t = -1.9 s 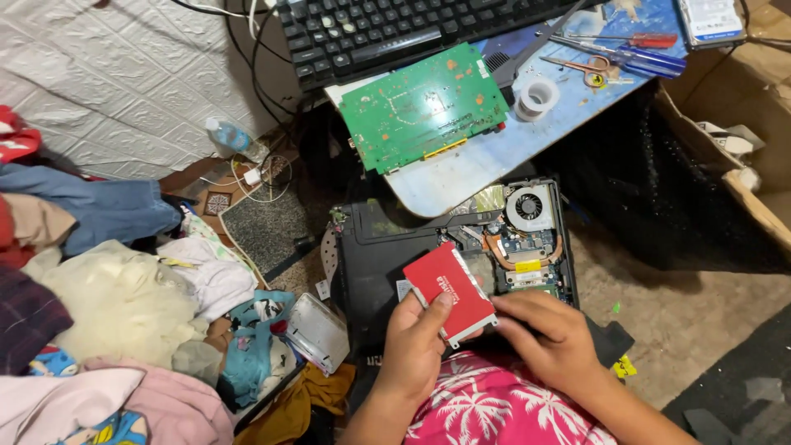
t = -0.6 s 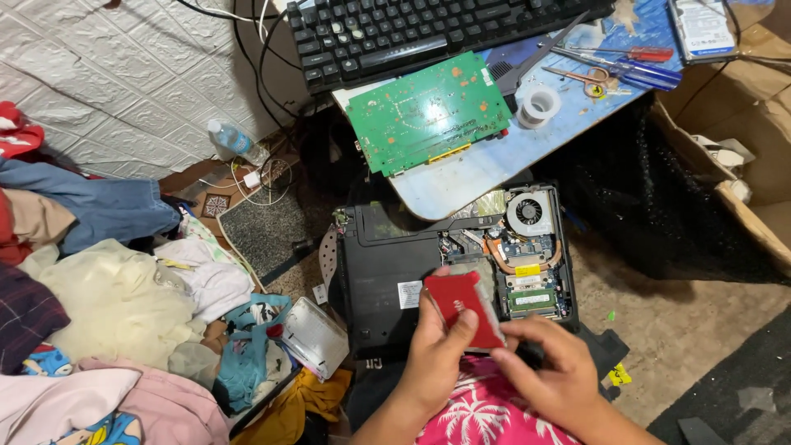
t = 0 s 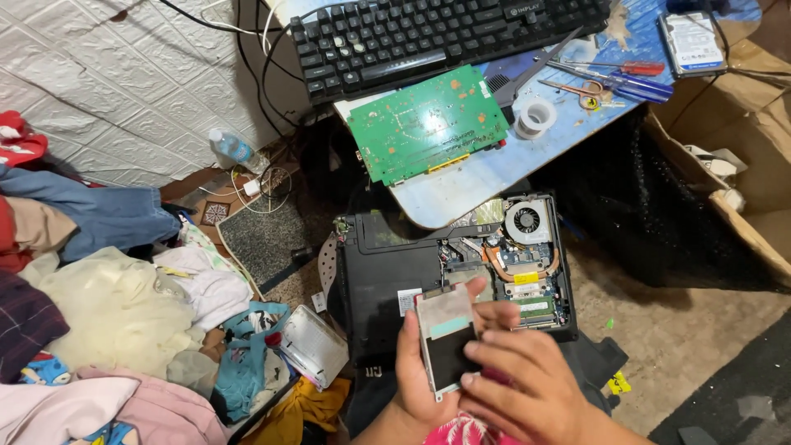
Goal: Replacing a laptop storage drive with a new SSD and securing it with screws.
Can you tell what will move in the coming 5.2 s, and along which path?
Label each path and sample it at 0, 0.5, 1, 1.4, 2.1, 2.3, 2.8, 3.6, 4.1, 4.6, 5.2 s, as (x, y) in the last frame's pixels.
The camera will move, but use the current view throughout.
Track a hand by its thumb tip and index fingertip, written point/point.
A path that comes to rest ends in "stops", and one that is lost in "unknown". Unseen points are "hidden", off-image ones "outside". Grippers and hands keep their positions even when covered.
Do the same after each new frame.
red SSD in metal caddy: (450, 340) (472, 348) (487, 335) (478, 320) (475, 312) stops
left hand: (411, 314)/(486, 285) (432, 315)/(493, 302) (454, 334)/(450, 304) (469, 365)/(457, 324) (467, 356)/(460, 331) (466, 354)/(460, 331) (466, 356)/(458, 330) (461, 353)/(457, 328) (466, 354)/(458, 322) (481, 349)/(463, 310) (478, 352)/(464, 323)
right hand: (461, 406)/(465, 379) (489, 420)/(491, 340) (494, 383)/(506, 331) (485, 370)/(500, 319) (487, 362)/(488, 310) (485, 357)/(485, 307) (486, 357)/(489, 314) (494, 353)/(498, 310) (490, 350)/(494, 306) (491, 348)/(492, 311) (493, 354)/(500, 333)

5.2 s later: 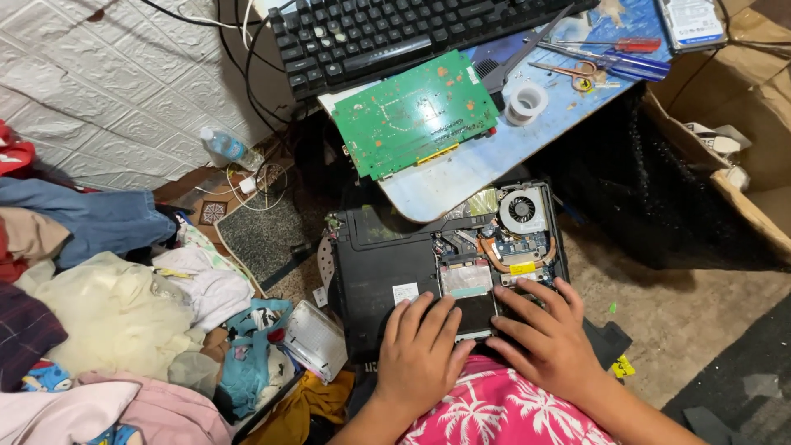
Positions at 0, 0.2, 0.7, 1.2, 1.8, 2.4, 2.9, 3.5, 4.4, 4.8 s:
left hand: (473, 341)/(458, 313) (472, 340)/(465, 323) (468, 337)/(466, 322) (467, 337)/(474, 313) (458, 339)/(460, 284) (459, 341)/(463, 287) (449, 346)/(448, 337) (454, 350)/(456, 344) (475, 339)/(461, 336) (472, 336)/(464, 332)
right hand: (489, 343)/(495, 321) (491, 341)/(496, 329) (491, 338)/(496, 324) (489, 336)/(492, 321) (490, 337)/(497, 304) (481, 330)/(488, 264) (498, 337)/(500, 322) (497, 343)/(501, 337) (485, 343)/(489, 331) (484, 338)/(492, 328)

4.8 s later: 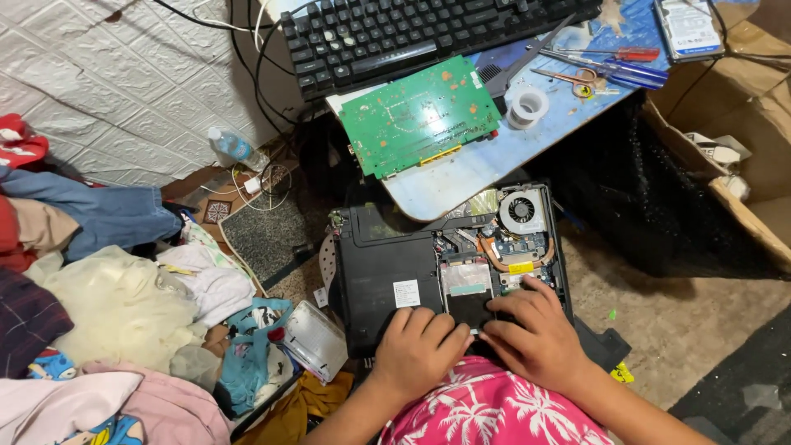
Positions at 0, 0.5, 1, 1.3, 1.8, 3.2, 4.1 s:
right hand: (482, 337)/(491, 327) (478, 342)/(486, 332) (479, 347)/(487, 325) (473, 335)/(481, 271) (470, 300)/(473, 263) (486, 262)/(482, 252) (487, 263)/(483, 252)

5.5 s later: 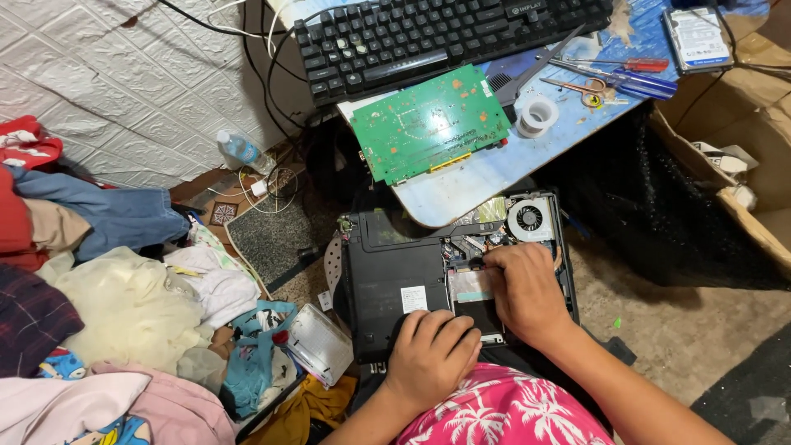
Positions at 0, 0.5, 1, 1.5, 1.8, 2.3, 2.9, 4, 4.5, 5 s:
left hand: (480, 338)/(476, 333) (479, 340)/(478, 319) (476, 345)/(472, 281) (475, 337)/(463, 293) (479, 341)/(468, 290) (480, 339)/(464, 288) (479, 340)/(465, 284) (488, 341)/(485, 310) (483, 341)/(486, 312) (498, 354)/(500, 301)
right hand: (496, 269)/(491, 263) (487, 343)/(486, 272) (485, 344)/(483, 271) (484, 338)/(487, 272) (487, 346)/(491, 267) (485, 357)/(485, 264) (484, 370)/(480, 285) (503, 355)/(509, 341) (505, 351)/(501, 341) (505, 348)/(509, 331)

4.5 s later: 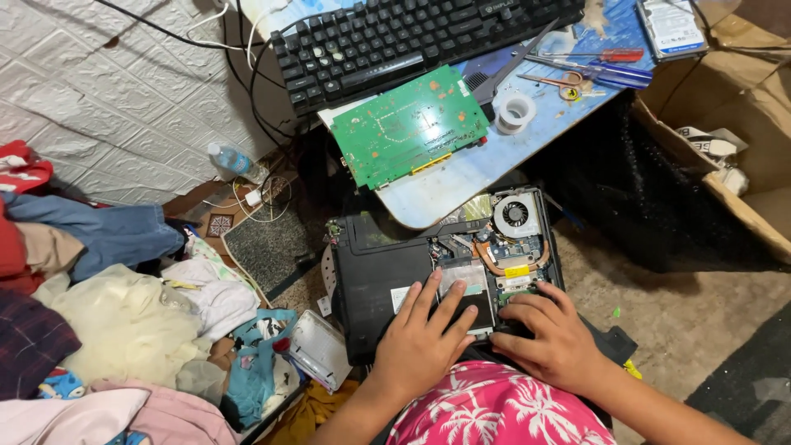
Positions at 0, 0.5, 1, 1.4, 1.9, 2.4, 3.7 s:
red-handled screwdriver: (599, 54) (599, 54) (599, 54) (599, 54) (599, 54) (599, 50) (592, 237)
left hand: (475, 339)/(476, 309) (491, 350)/(490, 297) (490, 341)/(478, 281) (492, 331)/(476, 280) (437, 225)/(434, 211) (427, 183)/(440, 172) (443, 226)/(438, 229)
right hand: (498, 347)/(493, 337) (495, 344)/(499, 327) (510, 262)/(509, 254) (531, 250)/(531, 245) (656, 79)/(649, 70) (626, 47)/(620, 41) (619, 251)/(613, 233)

